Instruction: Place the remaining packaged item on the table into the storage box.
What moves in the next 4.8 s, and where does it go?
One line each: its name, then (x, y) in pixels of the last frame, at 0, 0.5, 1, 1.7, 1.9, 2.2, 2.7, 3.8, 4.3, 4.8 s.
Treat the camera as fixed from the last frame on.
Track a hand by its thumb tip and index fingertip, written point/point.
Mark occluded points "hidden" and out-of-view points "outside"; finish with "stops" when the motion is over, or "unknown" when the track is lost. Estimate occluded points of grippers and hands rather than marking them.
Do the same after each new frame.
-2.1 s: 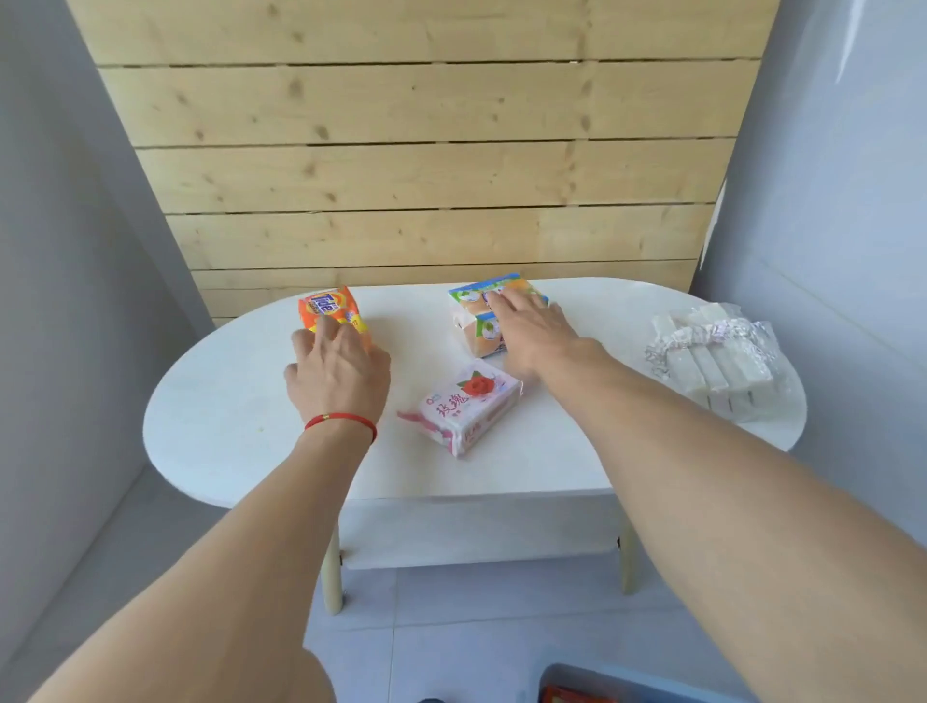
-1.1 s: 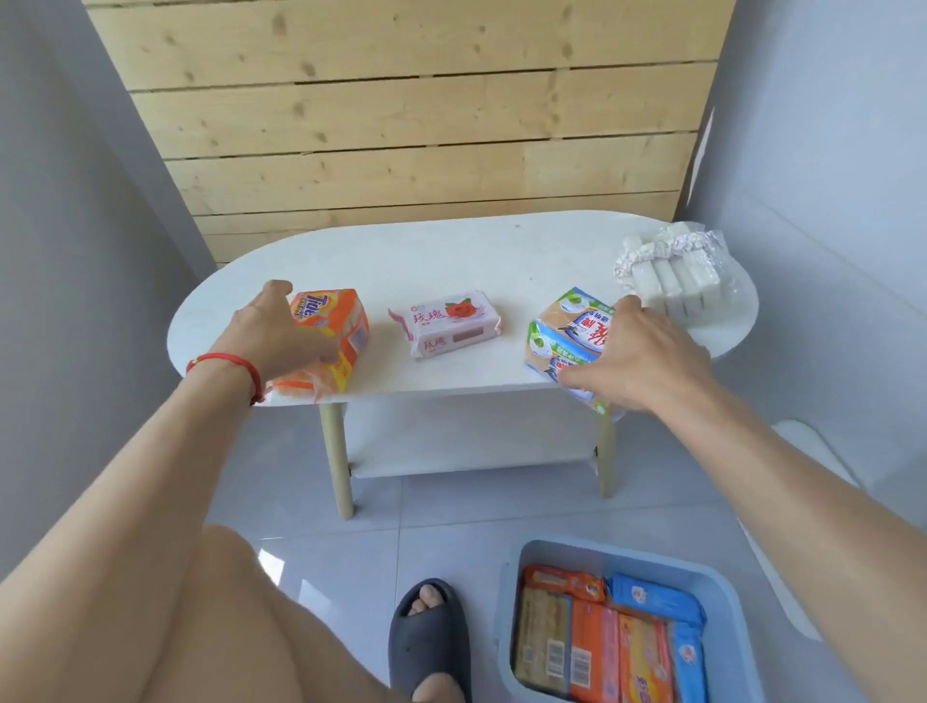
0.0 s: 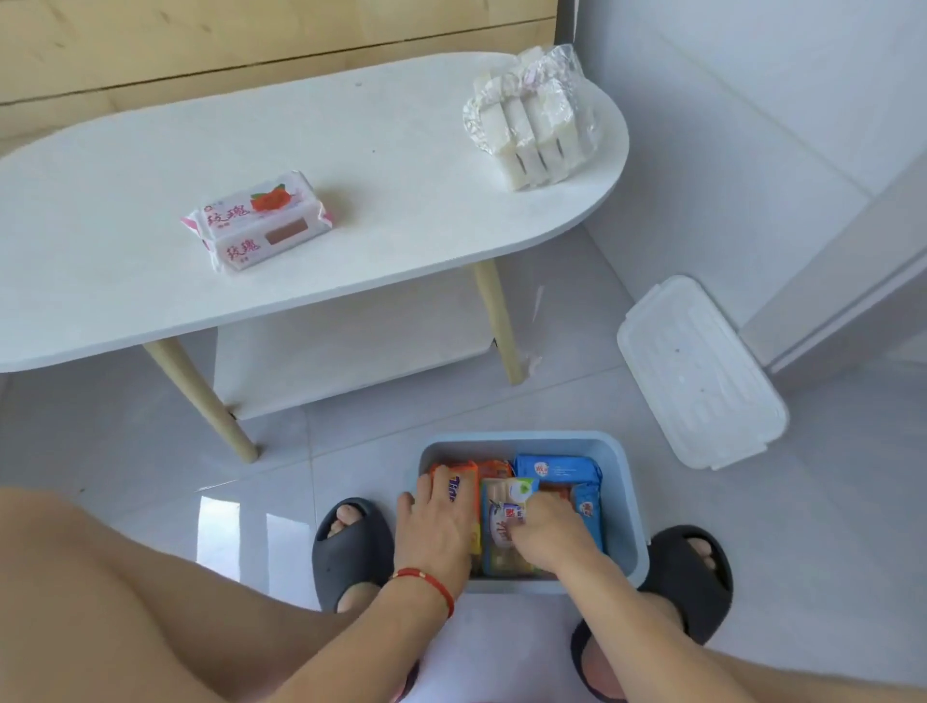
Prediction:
orange Tide soap pack: (459, 507) (451, 518) (449, 526) stops
pink and white soap pack: (262, 220) (262, 220) (274, 210) (459, 401) (492, 444) (505, 440) (476, 462) (465, 466) stops
left hand: (455, 529)/(464, 475) (425, 470)/(445, 457) (305, 226)/(269, 195) (466, 434)/(461, 357) (484, 468)/(490, 408) (434, 466)/(421, 410) (429, 478)/(434, 444) (477, 550)/(452, 481) (454, 544)/(462, 475) (411, 201)/(434, 171)
right hand: (510, 526)/(516, 516) (506, 482)/(532, 483) (363, 272)/(339, 247) (461, 389)/(462, 368) (501, 444)/(500, 419) (522, 453)/(522, 421) (501, 478)/(499, 451) (483, 496)/(469, 455) (503, 495)/(475, 466) (511, 132)/(544, 86)

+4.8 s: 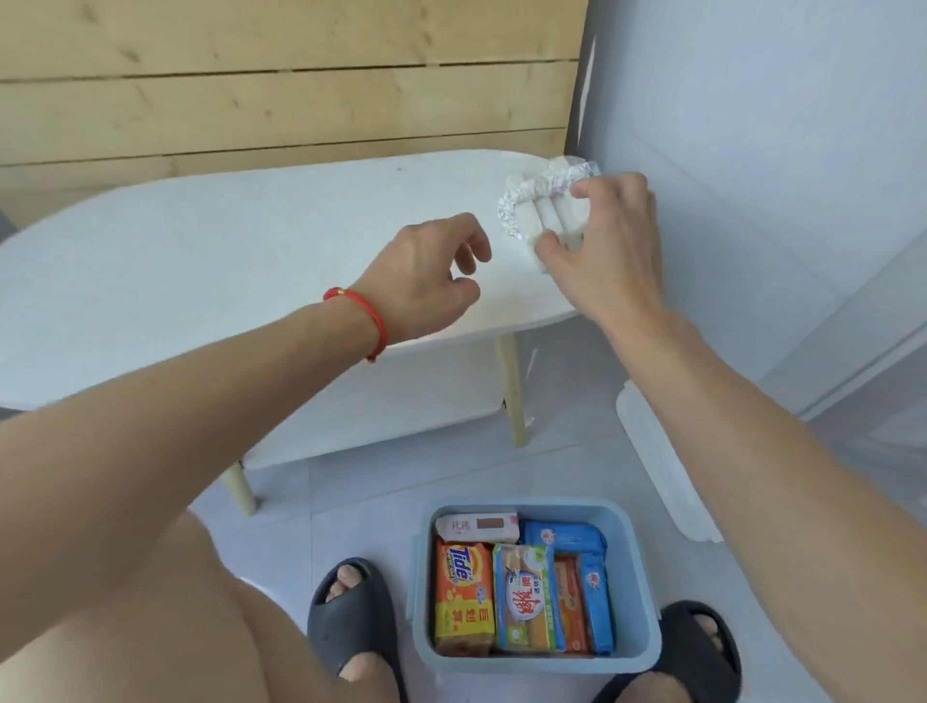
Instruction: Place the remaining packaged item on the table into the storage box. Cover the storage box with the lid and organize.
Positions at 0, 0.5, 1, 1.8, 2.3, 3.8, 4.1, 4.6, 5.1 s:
clear bag of white soap bars: (555, 212) (556, 220) (618, 388) (577, 571) (583, 578) (574, 592) (587, 601) stops
white storage box lid: (678, 464) (678, 464) (678, 464) (678, 464) (678, 464) (678, 464) (678, 464) (694, 451) (606, 480)
left hand: (464, 284)/(484, 261) (445, 259)/(452, 243) (518, 350)/(533, 361) (498, 568)/(511, 553) (512, 588)/(526, 543) (540, 585)/(553, 528) (537, 539)/(546, 505) (513, 524)/(517, 503) (456, 416)/(478, 444)
right hand: (548, 232)/(575, 198) (537, 226)/(560, 185) (594, 403)/(602, 330) (551, 589)/(590, 562) (552, 588)/(595, 560) (587, 576)/(602, 538) (714, 505)/(730, 472) (732, 495)/(724, 488) (697, 493)/(681, 472)

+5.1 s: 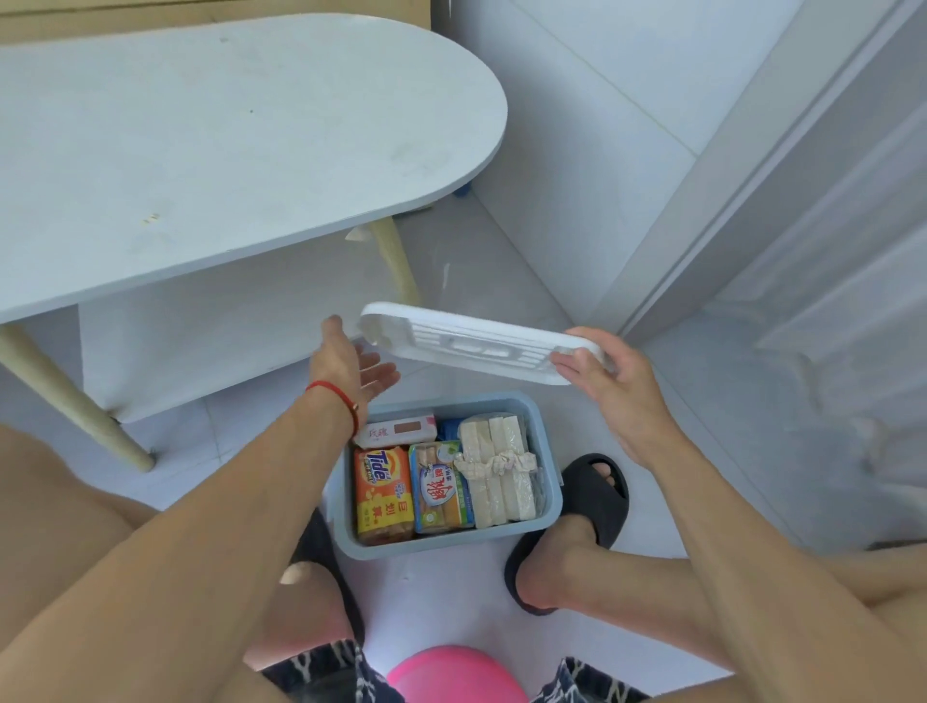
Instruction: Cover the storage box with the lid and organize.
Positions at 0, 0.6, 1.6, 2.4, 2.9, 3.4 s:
white storage box lid: (481, 344) (447, 468) (445, 465) (447, 469) (450, 468) (450, 458)
left hand: (343, 321)/(374, 347) (340, 488)/(333, 482) (495, 523)/(512, 442) (373, 457)/(350, 480) (354, 467)/(330, 475) (346, 456)/(333, 437)
right hand: (575, 351)/(562, 336) (529, 434)/(554, 456) (539, 436)/(547, 449) (478, 432)/(506, 390) (480, 435)/(505, 391) (490, 424)/(561, 401)

